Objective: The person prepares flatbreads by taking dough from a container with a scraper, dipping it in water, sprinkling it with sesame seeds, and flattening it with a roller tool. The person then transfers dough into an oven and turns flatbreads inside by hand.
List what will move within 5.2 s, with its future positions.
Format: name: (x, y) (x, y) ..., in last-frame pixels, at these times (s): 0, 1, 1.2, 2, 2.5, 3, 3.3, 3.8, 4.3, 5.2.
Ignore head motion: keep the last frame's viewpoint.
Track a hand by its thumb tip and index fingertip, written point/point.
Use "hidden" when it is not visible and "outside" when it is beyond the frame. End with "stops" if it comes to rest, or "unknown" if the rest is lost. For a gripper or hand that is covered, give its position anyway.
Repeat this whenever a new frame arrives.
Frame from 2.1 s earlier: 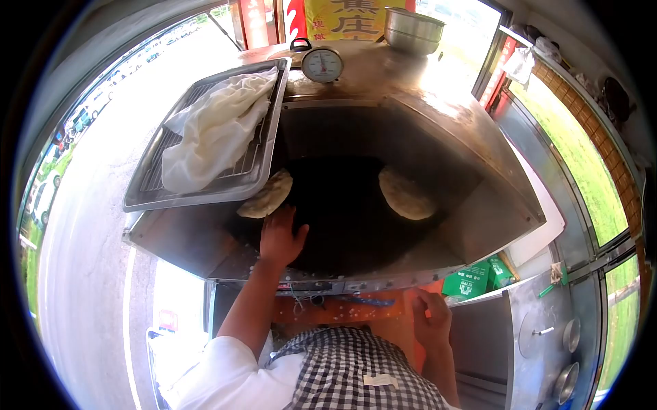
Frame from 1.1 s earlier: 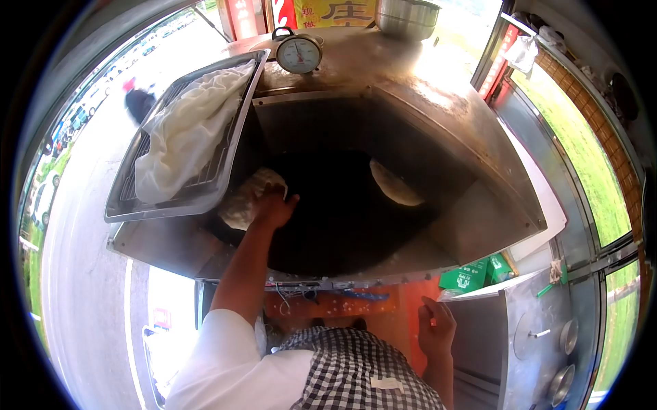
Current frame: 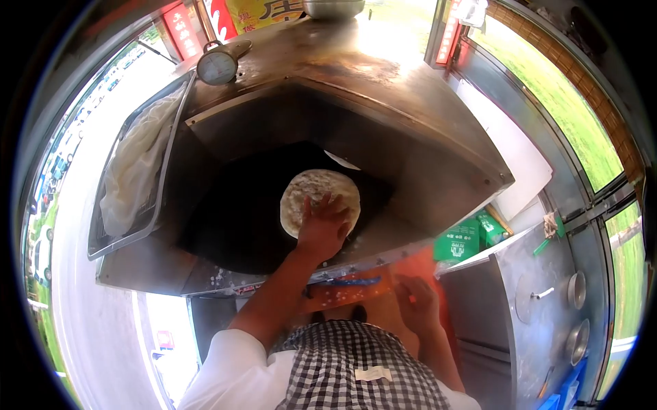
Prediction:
round baked flatbread: (319, 203) (338, 194) (341, 192) (347, 179) stops
left hand: (344, 228)/(347, 213) (357, 226)/(360, 208) (352, 232)/(353, 213) (293, 263)/(291, 247) (282, 279)/(277, 264) (279, 281)/(273, 266) (273, 278)/(269, 263) (273, 282)/(273, 267) (317, 308)/(325, 293) (448, 390)/(458, 375)
right hand: (400, 287)/(399, 279) (409, 290)/(410, 281) (412, 289)/(412, 280) (395, 283)/(393, 274) (390, 281)/(386, 272) (393, 282)/(391, 273) (384, 286)/(383, 276) (374, 314)/(375, 303) (395, 363)/(401, 355) outside

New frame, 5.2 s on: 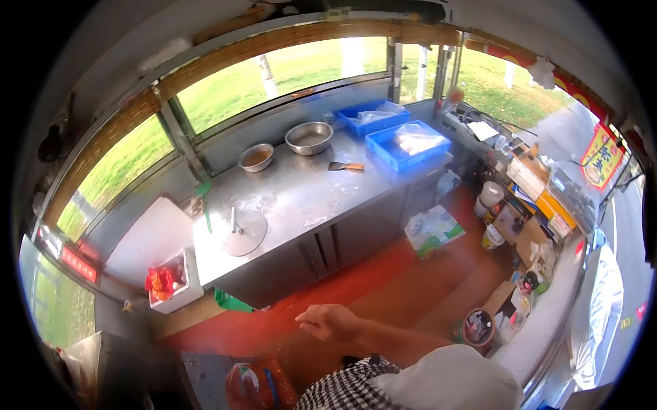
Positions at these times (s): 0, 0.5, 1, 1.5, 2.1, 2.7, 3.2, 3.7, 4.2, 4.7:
left hand: (250, 377)/(237, 368) (281, 334)/(279, 320) (293, 348)/(281, 335) (293, 385)/(279, 379) (287, 372)/(277, 362) (329, 282)/(321, 271) (352, 222)/(347, 216) (361, 162)/(360, 157) (365, 152)/(361, 150) (370, 146)/(365, 143)
right hand: (304, 326)/(301, 320) (362, 314)/(362, 306) (345, 289)/(342, 286) (313, 314)/(308, 315) (332, 315)/(327, 311) (392, 228)/(389, 224) (419, 180)/(418, 178) (421, 140)/(422, 139) (412, 140)/(415, 137) (423, 131)/(424, 131)

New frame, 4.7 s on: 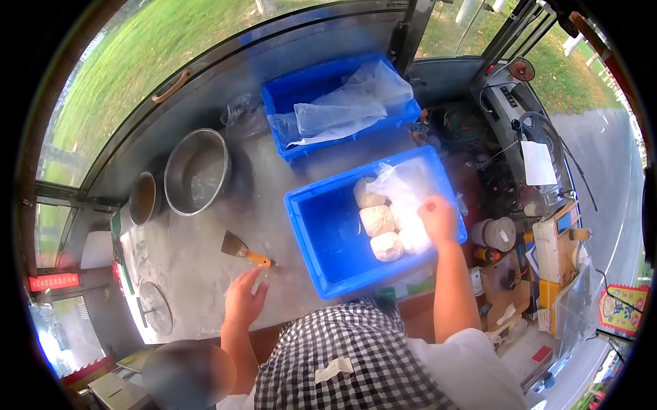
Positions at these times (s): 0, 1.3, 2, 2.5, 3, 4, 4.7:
metal scraper with orange handle: (245, 251) (209, 245) (209, 193) (212, 189) (341, 225) (420, 241) (421, 241)
left hand: (265, 284)/(259, 268) (215, 269)/(200, 251) (203, 268)/(185, 253) (204, 259)/(197, 248) (299, 225)/(302, 212) (384, 281)/(387, 252) (389, 275)/(399, 251)
right hand: (422, 207)/(425, 207) (233, 263)/(233, 256) (198, 193)/(206, 190) (217, 197)/(218, 190) (367, 230)/(364, 220) (429, 242)/(432, 236) (431, 241)/(433, 237)

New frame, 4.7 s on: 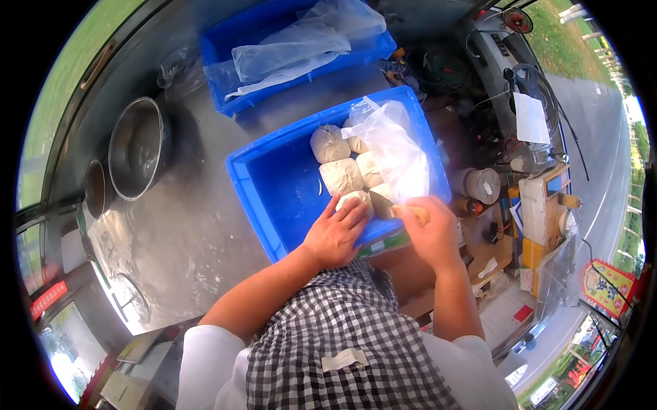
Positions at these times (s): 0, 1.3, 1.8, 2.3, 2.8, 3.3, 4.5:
metal scraper with orange handle: (395, 210) (393, 210) (371, 203) (350, 203) (346, 203) (345, 204) (380, 191)
piece of white dough: (354, 205) (352, 209) (352, 209) (346, 210) stops
right hand: (407, 210)/(410, 206) (403, 207)/(406, 200) (385, 217)/(382, 198) (366, 211)/(359, 196) (359, 208)/(351, 196) (356, 209)/(349, 197) (391, 193)/(395, 181)

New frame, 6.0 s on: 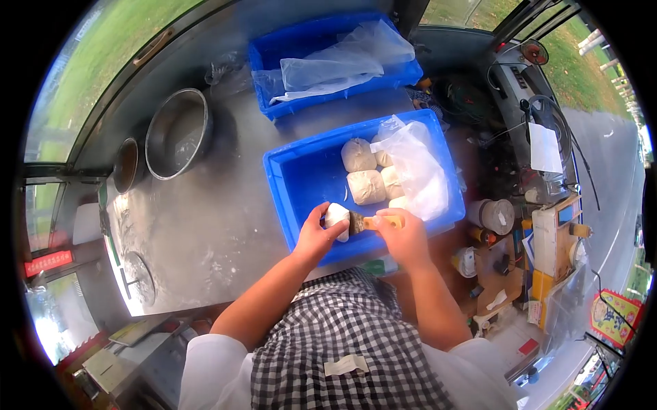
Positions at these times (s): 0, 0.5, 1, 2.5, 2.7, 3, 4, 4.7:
metal scraper with orange handle: (370, 222) (287, 203) (204, 174) (168, 130) (167, 128) (174, 121) (150, 203) (166, 233)
piece of white dough: (337, 220) (259, 211) (165, 150) (187, 156) (190, 155) (195, 143) (161, 249) (161, 253)
left hand: (348, 222)/(329, 205) (242, 195)/(262, 188) (167, 140)/(171, 137) (184, 146)/(181, 148) (196, 148)/(187, 145) (202, 150)/(201, 141) (168, 240)/(156, 234) (181, 249)/(167, 234)
right hand: (377, 217)/(380, 214) (336, 200)/(340, 193) (253, 170)/(261, 167) (185, 119)/(194, 119) (187, 113)/(195, 114) (194, 101)/(201, 101) (166, 184)/(173, 180) (187, 211)/(193, 205)

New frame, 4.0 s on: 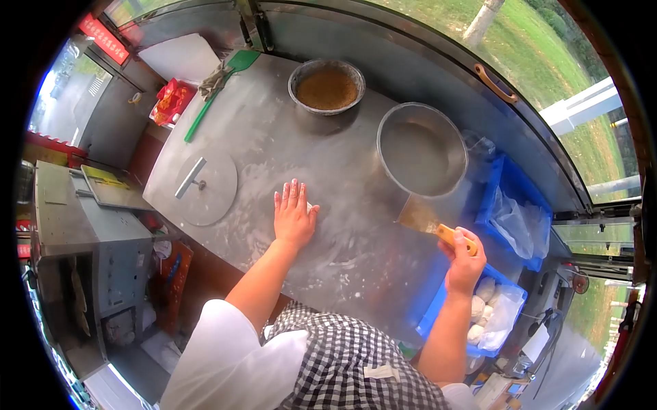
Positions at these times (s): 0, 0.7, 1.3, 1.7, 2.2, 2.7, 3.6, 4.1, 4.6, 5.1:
metal scraper with orange handle: (435, 227) (418, 262) (357, 242) (339, 221) (339, 221) (339, 221) (339, 221) hidden hidden hidden
left hand: (315, 208)/(301, 185) (326, 234)/(325, 206) (289, 221)/(277, 190) (262, 215)/(258, 193) stops
right hand: (460, 232)/(457, 229) (437, 258)/(436, 253) (345, 268)/(357, 245) (279, 223)/(286, 193) (262, 230)/(269, 205) (293, 188)/(286, 195) (330, 77)/(325, 79) (341, 104)/(339, 111) (330, 116)/(328, 116) (331, 123)/(327, 124)

